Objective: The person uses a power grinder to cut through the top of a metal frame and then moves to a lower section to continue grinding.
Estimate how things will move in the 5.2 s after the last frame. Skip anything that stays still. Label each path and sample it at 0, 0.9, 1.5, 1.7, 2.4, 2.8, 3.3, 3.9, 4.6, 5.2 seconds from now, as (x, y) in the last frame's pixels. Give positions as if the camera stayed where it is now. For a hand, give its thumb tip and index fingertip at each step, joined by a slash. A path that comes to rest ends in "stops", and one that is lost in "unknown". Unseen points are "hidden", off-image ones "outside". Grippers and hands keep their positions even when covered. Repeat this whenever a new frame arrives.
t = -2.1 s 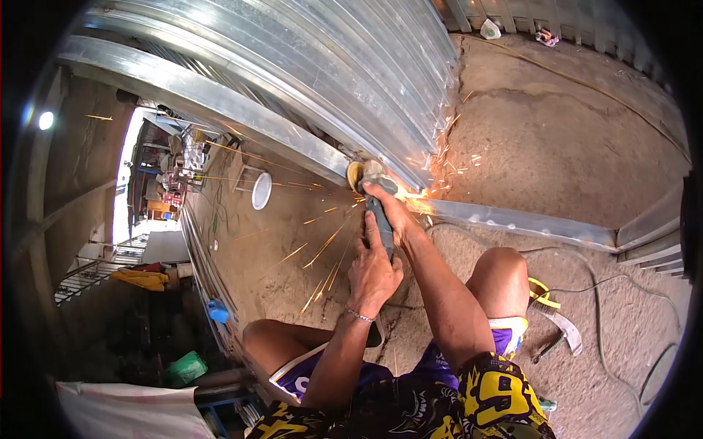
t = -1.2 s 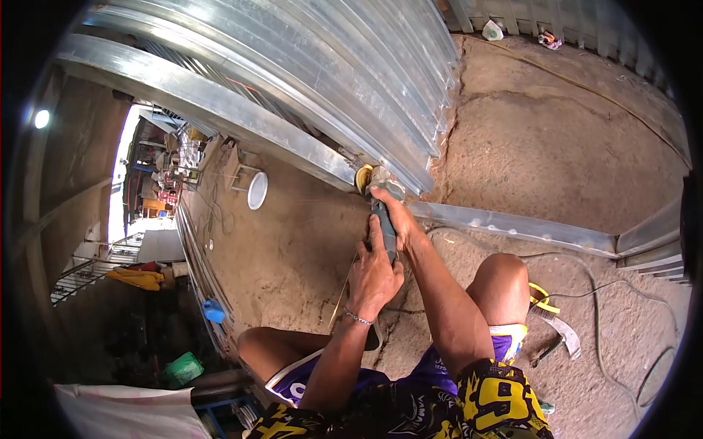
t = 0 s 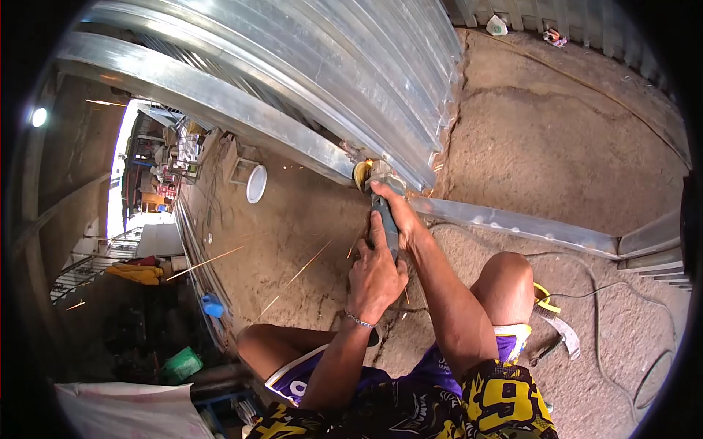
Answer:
left hand: (397, 264)/(368, 215) (392, 269)/(367, 222) (392, 264)/(363, 216) (389, 265)/(359, 217) (388, 265)/(358, 217) (387, 268)/(361, 218) (386, 270)/(361, 221) (383, 268)/(361, 220) stops

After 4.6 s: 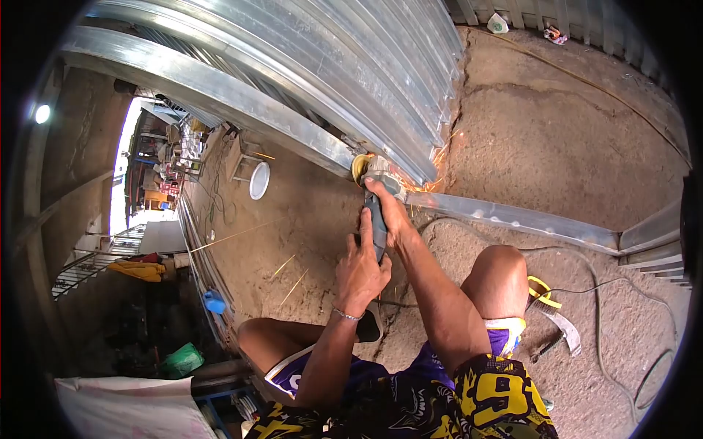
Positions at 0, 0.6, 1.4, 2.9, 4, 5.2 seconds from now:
gray angle grinder: (373, 200) (370, 201) (372, 203) (371, 203) (399, 232) (383, 214)
left hand: (384, 261)/(360, 213) (379, 261)/(356, 213) (378, 263)/(357, 214) (382, 259)/(359, 210) (400, 282)/(381, 237) (396, 269)/(361, 231)
right hand: (370, 179)/(366, 195) (364, 179)/(363, 193) (368, 180)/(366, 191) (366, 179)/(363, 192) (391, 213)/(398, 222) (377, 195)/(383, 200)

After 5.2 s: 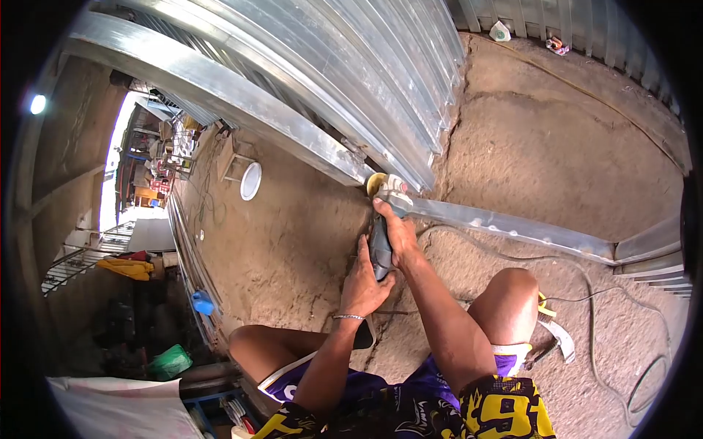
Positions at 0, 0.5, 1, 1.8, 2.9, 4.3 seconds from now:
gray angle grinder: (381, 222) (370, 208) (377, 205) (377, 200) (374, 201) (372, 204)
left hand: (393, 278)/(358, 239) (380, 262)/(347, 222) (393, 260)/(355, 224) (401, 252)/(353, 221) (399, 253)/(354, 224) (390, 257)/(347, 223)
right hand: (376, 202)/(381, 206) (366, 182)/(362, 200) (370, 182)/(367, 199) (366, 174)/(363, 191) stops

